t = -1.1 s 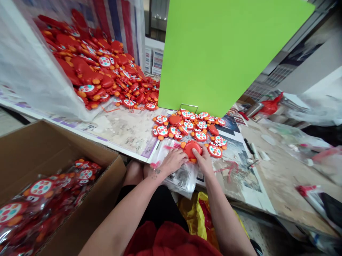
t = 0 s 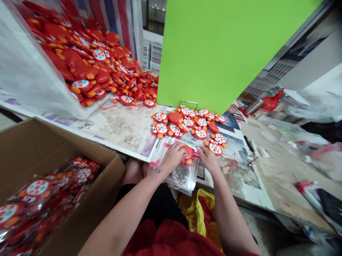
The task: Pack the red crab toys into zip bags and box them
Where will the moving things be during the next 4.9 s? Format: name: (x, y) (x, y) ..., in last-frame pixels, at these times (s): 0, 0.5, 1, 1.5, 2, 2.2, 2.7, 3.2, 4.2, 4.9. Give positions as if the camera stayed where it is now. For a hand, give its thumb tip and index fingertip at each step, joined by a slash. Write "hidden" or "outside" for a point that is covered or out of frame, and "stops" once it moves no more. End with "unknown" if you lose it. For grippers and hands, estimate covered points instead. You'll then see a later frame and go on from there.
red crab toy: (186, 153) (187, 154) (186, 152) (183, 153) (181, 152) (180, 151) (180, 150) (178, 151) (185, 162) (188, 164)
clear plastic bag: (182, 169) (181, 171) (181, 174) (181, 173) (178, 172) (178, 171) (177, 171) (176, 174) (182, 177) (187, 178)
left hand: (187, 155)/(185, 155) (187, 153)/(188, 145) (184, 151)/(185, 142) (182, 149)/(181, 144) (179, 148)/(180, 142) (178, 147)/(179, 142) (177, 146)/(178, 141) (175, 144)/(177, 139) (186, 154)/(185, 149) (185, 157)/(188, 152)
right hand: (195, 149)/(192, 151) (193, 159)/(192, 152) (192, 158)/(196, 149) (192, 161)/(192, 152) (185, 165)/(189, 161) (188, 163)/(188, 160) (189, 159)/(184, 165) (183, 164)/(184, 168) (193, 163)/(193, 162) (201, 164)/(196, 161)

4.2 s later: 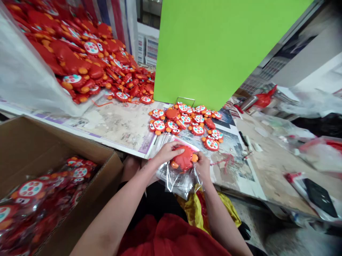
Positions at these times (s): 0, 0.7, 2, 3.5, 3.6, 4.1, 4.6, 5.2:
red crab toy: (184, 158) (186, 160) (184, 162) (181, 166) (181, 166) (184, 164) (183, 163) (186, 165)
left hand: (184, 150)/(184, 145) (184, 154)/(187, 148) (187, 151)/(186, 144) (178, 149)/(181, 149) (178, 149)/(180, 150) (178, 150)/(181, 146) (178, 150)/(179, 151) (177, 152)/(179, 152)
right hand: (191, 159)/(191, 158) (199, 160)/(194, 157) (196, 149)/(194, 148) (176, 145)/(170, 141) (176, 144)/(171, 142) (228, 157)/(228, 155) (200, 153)/(198, 154) (202, 158)/(201, 157)

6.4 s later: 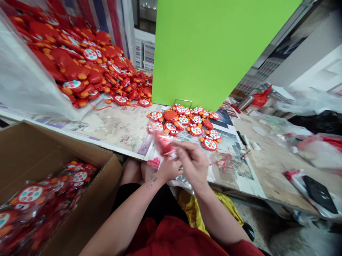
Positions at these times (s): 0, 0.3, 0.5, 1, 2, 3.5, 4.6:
red crab toy: (164, 145) (1, 224) hidden hidden hidden hidden hidden
red crab toy: (210, 144) (210, 144) (209, 140) (211, 147) (212, 160) (191, 158) (182, 164)
clear plastic bag: (164, 144) (4, 224) hidden hidden hidden hidden hidden
right hand: (183, 151)/(177, 145) (188, 142)/(184, 133) (202, 140)/(206, 133) (210, 152)/(211, 142) (209, 166)/(209, 155) (199, 160)/(196, 153) (199, 148)/(196, 142)

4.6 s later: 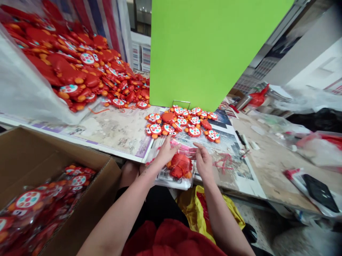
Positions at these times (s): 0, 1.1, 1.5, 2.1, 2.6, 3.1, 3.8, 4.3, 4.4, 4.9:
red crab toy: (180, 166) (179, 169) (182, 168) (183, 166) (182, 166) (183, 167) (184, 168) (184, 169) (184, 169) (199, 146)
clear plastic bag: (180, 166) (179, 169) (181, 168) (182, 167) (181, 167) (183, 170) (183, 171) (183, 171) (183, 171) (198, 145)
thin pink peel-off strip: hidden hidden (184, 148) (212, 164) hidden hidden hidden hidden hidden hidden
left hand: (180, 145)/(176, 136) (177, 152)/(179, 149) (176, 152)/(180, 150) (179, 152)/(178, 153) (177, 151)/(175, 152) (178, 152)/(180, 151) (177, 154)/(179, 153) (175, 152)/(179, 156) (175, 155)/(178, 154) (174, 155)/(177, 148)
right hand: (197, 149)/(193, 144) (176, 146)/(170, 138) (192, 145)/(189, 142) (219, 156)/(217, 149) (199, 156)/(195, 158) (196, 158)/(194, 155) (199, 159)/(197, 159) (197, 156)/(196, 156) (195, 157)/(195, 153) (209, 143)/(206, 140)

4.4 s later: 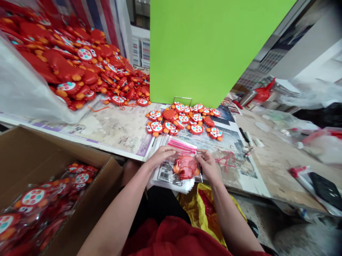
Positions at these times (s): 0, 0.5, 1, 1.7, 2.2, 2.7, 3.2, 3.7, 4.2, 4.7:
red crab toy: (186, 167) (201, 144) (43, 238) stops
red crab toy: (216, 132) (216, 132) (216, 132) (202, 147) (207, 148) (208, 150) (201, 150) (201, 143) (194, 142) (187, 145)
clear plastic bag: (185, 169) (200, 143) (43, 238) stops
left hand: (176, 153)/(180, 153) (176, 153)/(179, 146) unknown
right hand: (197, 155)/(197, 152) (212, 141)/(209, 139) (175, 130)/(171, 117) (197, 151)/(205, 145) (205, 153)/(207, 152) (206, 157)/(211, 151) (198, 155)/(202, 147) (199, 148)/(203, 142) (197, 146)/(199, 141) (191, 141)/(188, 139)

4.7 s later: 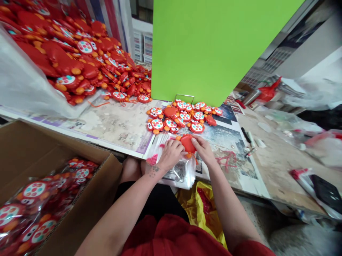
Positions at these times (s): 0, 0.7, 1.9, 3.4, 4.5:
red crab toy: (188, 144) (184, 150) (180, 164) stops
left hand: (186, 153)/(182, 152) (184, 148)/(183, 149) (177, 148)/(177, 149) (176, 148)/(178, 147) (177, 148)/(176, 149)
right hand: (191, 140)/(189, 137) (193, 151)/(191, 154) (192, 148)/(189, 143) (229, 160)/(227, 159) (200, 150)/(193, 146)

